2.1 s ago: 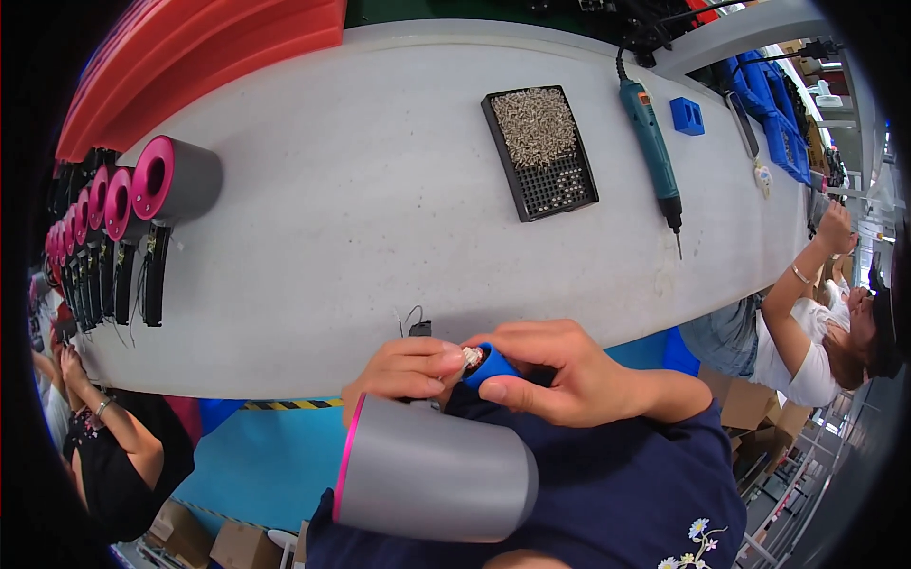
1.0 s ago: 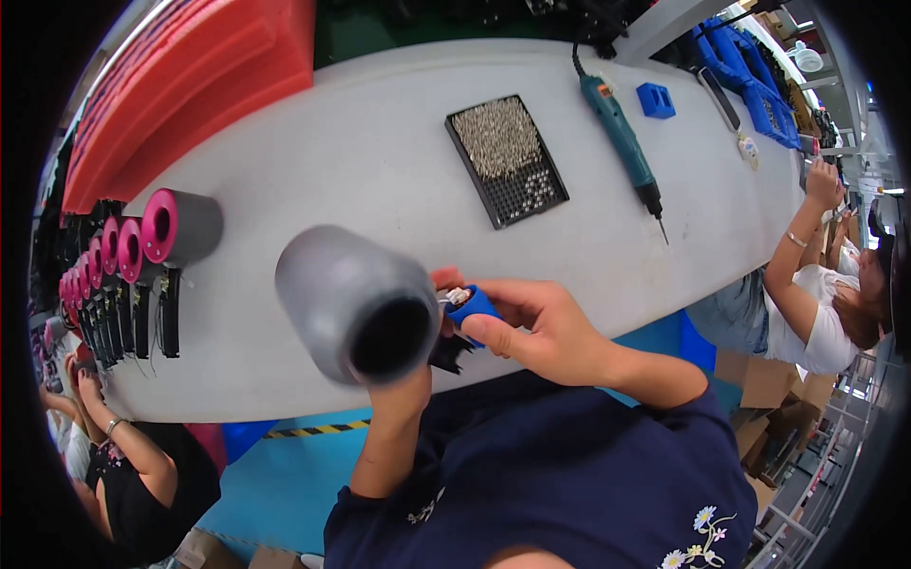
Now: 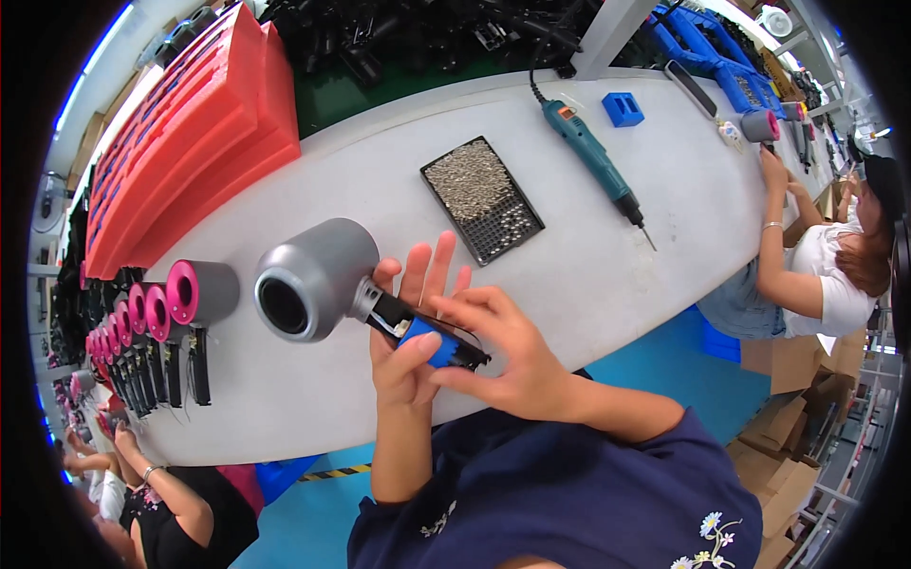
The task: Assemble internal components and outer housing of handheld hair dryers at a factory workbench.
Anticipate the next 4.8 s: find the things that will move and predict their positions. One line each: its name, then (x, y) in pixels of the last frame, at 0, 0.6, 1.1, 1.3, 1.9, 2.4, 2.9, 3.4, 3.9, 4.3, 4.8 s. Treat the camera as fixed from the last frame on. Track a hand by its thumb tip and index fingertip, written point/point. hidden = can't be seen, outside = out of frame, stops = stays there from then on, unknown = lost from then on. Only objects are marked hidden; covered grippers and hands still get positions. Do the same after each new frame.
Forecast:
grey and pink hair dryer: (342, 287) (327, 288) (316, 354) (324, 394) (310, 400) (302, 410) (350, 292) (352, 296) (353, 293) (356, 318) (338, 339)
blue cylindrical motor module: (431, 343) (410, 355) (428, 353) (427, 357) (425, 370) (418, 381) (397, 364) (423, 343) (440, 332) (459, 336) (446, 341)
left hand: (437, 341)/(392, 259) (405, 360)/(388, 287) (415, 327)/(368, 326) (418, 337)/(367, 347) (405, 348)/(353, 351) (386, 360)/(340, 360) (377, 324)/(375, 302) (377, 302)/(394, 273) (399, 281)/(403, 281) (424, 286)/(409, 293) (405, 298)/(394, 304)
right hand: (446, 362)/(445, 300) (453, 328)/(454, 323) (453, 337)/(463, 356) (449, 338)/(451, 361) (455, 355)/(473, 361) (449, 359)/(469, 368) (457, 380)/(458, 372) (499, 355)/(489, 348) (502, 350)/(510, 349) (504, 349)/(517, 355) (500, 346)/(521, 354)

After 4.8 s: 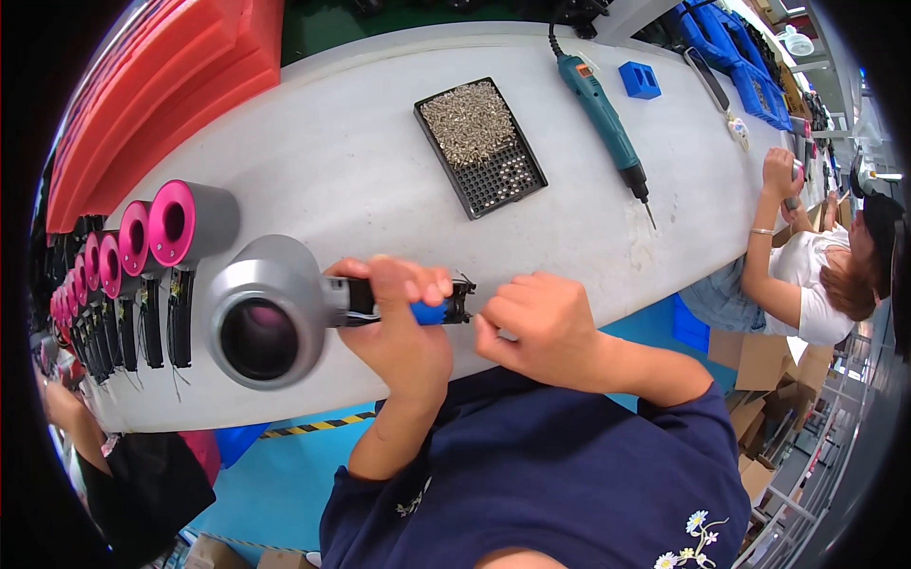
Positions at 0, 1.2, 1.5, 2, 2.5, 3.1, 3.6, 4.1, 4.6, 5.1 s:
grey and pink hair dryer: (302, 303) (304, 230) (312, 224) (318, 226) (322, 232) (339, 225) (319, 222) (279, 193) (341, 160) (308, 165)
blue cylindrical motor module: (428, 310) (376, 279) (383, 277) hidden hidden hidden hidden hidden hidden hidden
black plastic handle cover: hidden outside (527, 191) (389, 278) (377, 274) (399, 273) (376, 314) (370, 277) hidden hidden
left hand: (384, 256)/(370, 262) (317, 239)/(357, 231) (313, 243)/(362, 225) (313, 250)/(361, 214) (353, 239)/(366, 218) (386, 235)/(378, 215) (352, 311)/(378, 215) (352, 244)/(322, 193) (405, 203)/(399, 185) (352, 211)/(352, 191)
right hand: (484, 316)/(507, 328) outside (498, 248)/(504, 206) (416, 320)/(424, 237) (409, 313)/(403, 251) (422, 308)/(413, 244) (472, 266)/(482, 183) (394, 329)/(397, 273) (418, 269)/(411, 271) (391, 274)/(405, 291)

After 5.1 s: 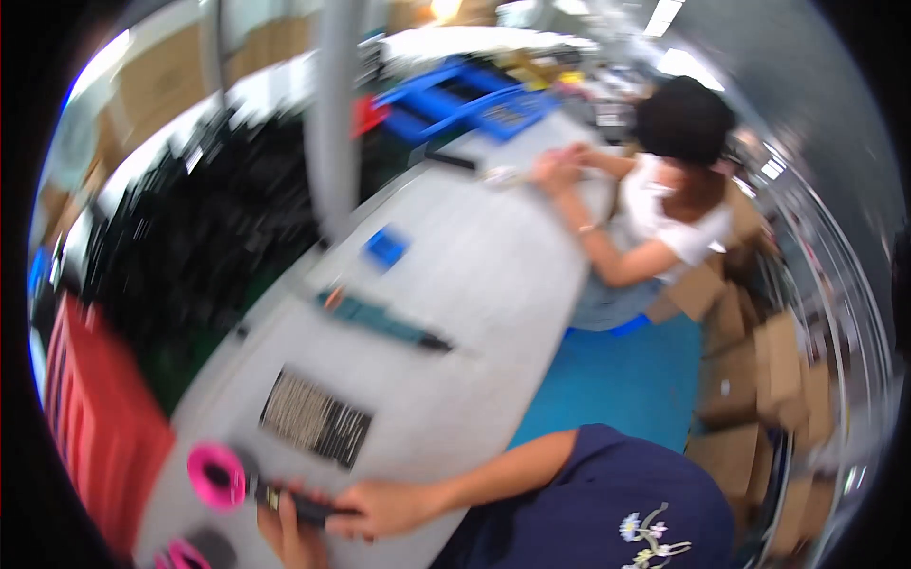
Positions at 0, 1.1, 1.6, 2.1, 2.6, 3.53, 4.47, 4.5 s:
grey and pink hair dryer: (242, 484) (288, 465) (292, 467) (289, 466) (294, 460) (296, 455) stops
teal electric screwdriver: (379, 319) (339, 321) (358, 397) (352, 394) (344, 433) (310, 455) (298, 471) (299, 471)
left hand: (287, 498)/(279, 480) (328, 476)/(310, 454) (339, 484)/(317, 460) (332, 478)/(313, 455) (337, 475)/(322, 461) stops
right hand: (337, 522)/(357, 524) (357, 365)/(311, 288) (453, 389)/(323, 340) (443, 390)/(323, 347) (441, 442)/(313, 371) (414, 467)/(268, 389) (423, 488)/(272, 410) (424, 488)/(272, 410)

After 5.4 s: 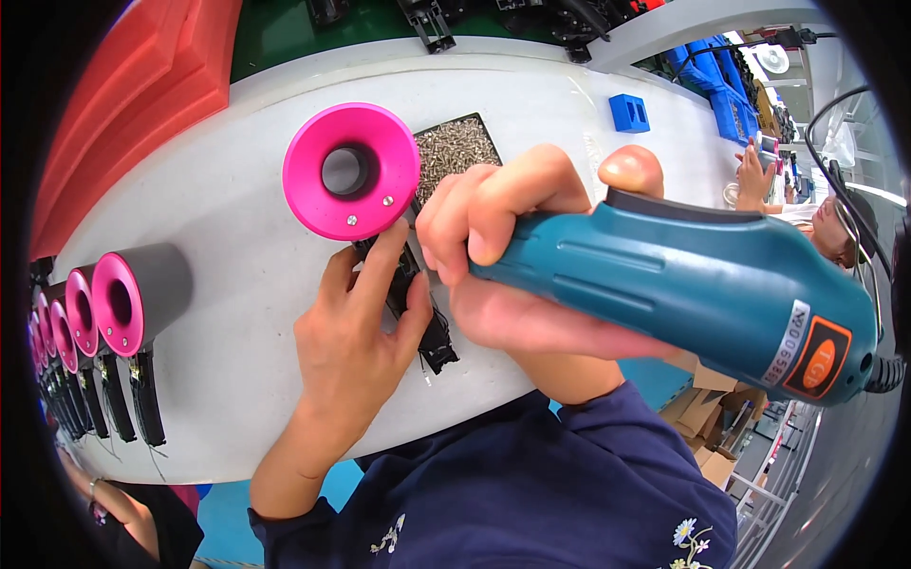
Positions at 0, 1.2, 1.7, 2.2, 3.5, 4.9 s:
grey and pink hair dryer: (370, 225) (378, 220) (395, 212) (365, 213) stops
teal electric screwdriver: (669, 282) (663, 291) (658, 282) (695, 251) (689, 250) (693, 281)
left hand: (414, 283)/(403, 216) (426, 269)/(400, 245) (436, 267)/(412, 241) (413, 260)/(399, 229) (420, 277)/(353, 227) (441, 314)/(439, 296)
right hand: (695, 324)/(678, 150) (715, 359)/(686, 158) (705, 346)/(663, 159) (725, 318)/(713, 174) (719, 311)/(691, 165) (744, 322)/(699, 200)

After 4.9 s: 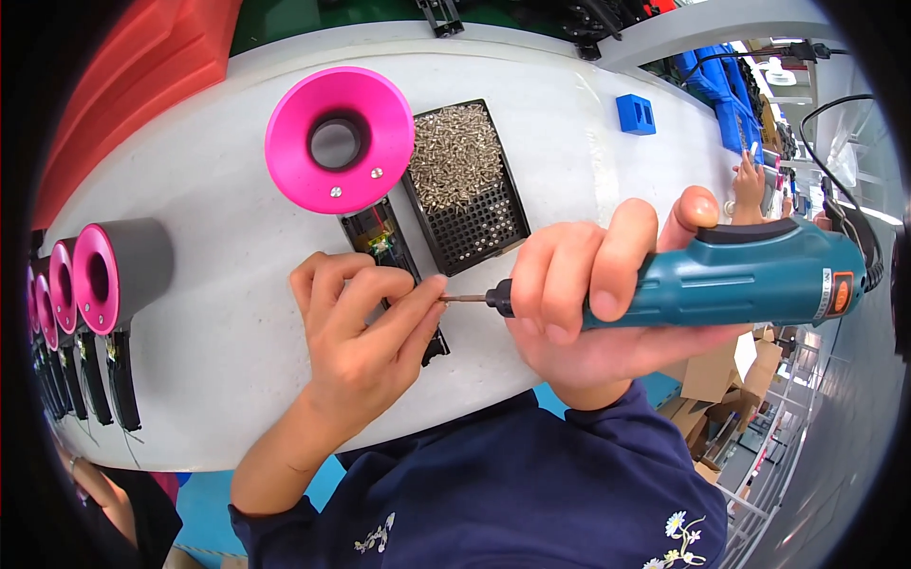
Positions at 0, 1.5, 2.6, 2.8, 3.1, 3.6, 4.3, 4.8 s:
grey and pink hair dryer: (362, 202) (407, 177) (365, 191) (357, 195) stops
teal electric screwdriver: (705, 282) (577, 375) (703, 309) (704, 282) (694, 266) (689, 265) (701, 385) (640, 424)
left hand: (432, 306)/(431, 287) (438, 271)/(375, 204) (433, 302)/(422, 298) (428, 304)/(419, 305) (429, 314)/(420, 312) (440, 326)/(428, 312) (446, 337)/(402, 293) (414, 284)/(389, 243)
right hand: (752, 328)/(717, 196) (641, 460)/(483, 236) (748, 353)/(730, 228) (747, 325)/(716, 198) (739, 301)/(706, 174) (732, 298)/(695, 177) (705, 419)/(699, 299) (654, 453)/(665, 368)

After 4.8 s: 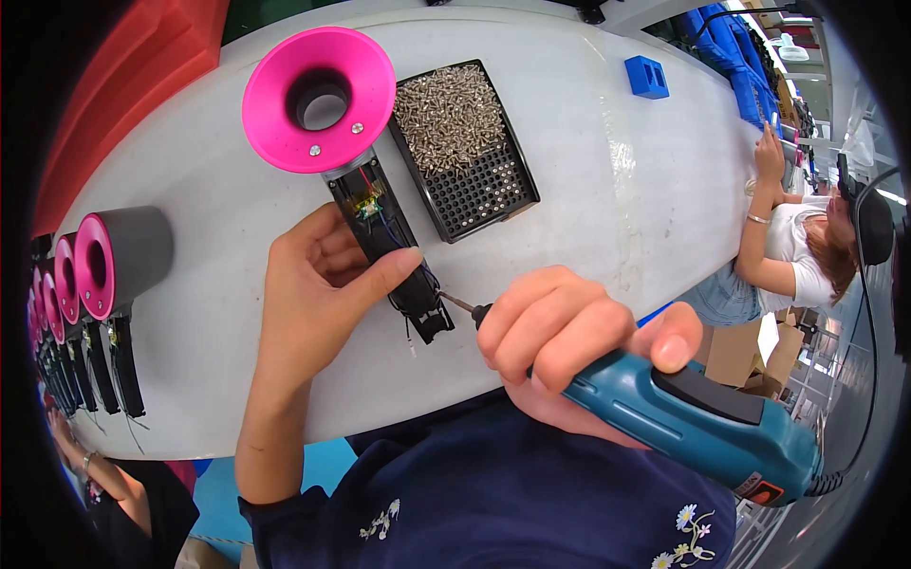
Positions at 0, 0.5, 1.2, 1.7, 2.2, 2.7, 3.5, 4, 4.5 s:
grey and pink hair dryer: (346, 164) (356, 165) (301, 139) (300, 144) (310, 142) (339, 122) (301, 151) (306, 144) (305, 143)
teal electric screwdriver: (662, 410) (607, 459) (690, 240) (683, 224) (689, 320) (595, 451) (674, 436) (695, 349) (699, 334)
left hand: (412, 254)/(387, 214) (417, 251)/(394, 217) (392, 200)/(362, 179) (391, 202)/(362, 182) (398, 200)/(369, 179) (410, 191)/(383, 177) (417, 311)/(404, 297) (421, 308)/(416, 295) (411, 310)/(389, 297)
right hand: (677, 444)/(693, 341) (569, 425)/(574, 386) (715, 325)/(661, 140) (717, 299)/(643, 124) (682, 388)/(696, 217) (619, 495)/(590, 374) (709, 500)/(749, 365) (753, 413)/(739, 240) (754, 403)/(744, 240)

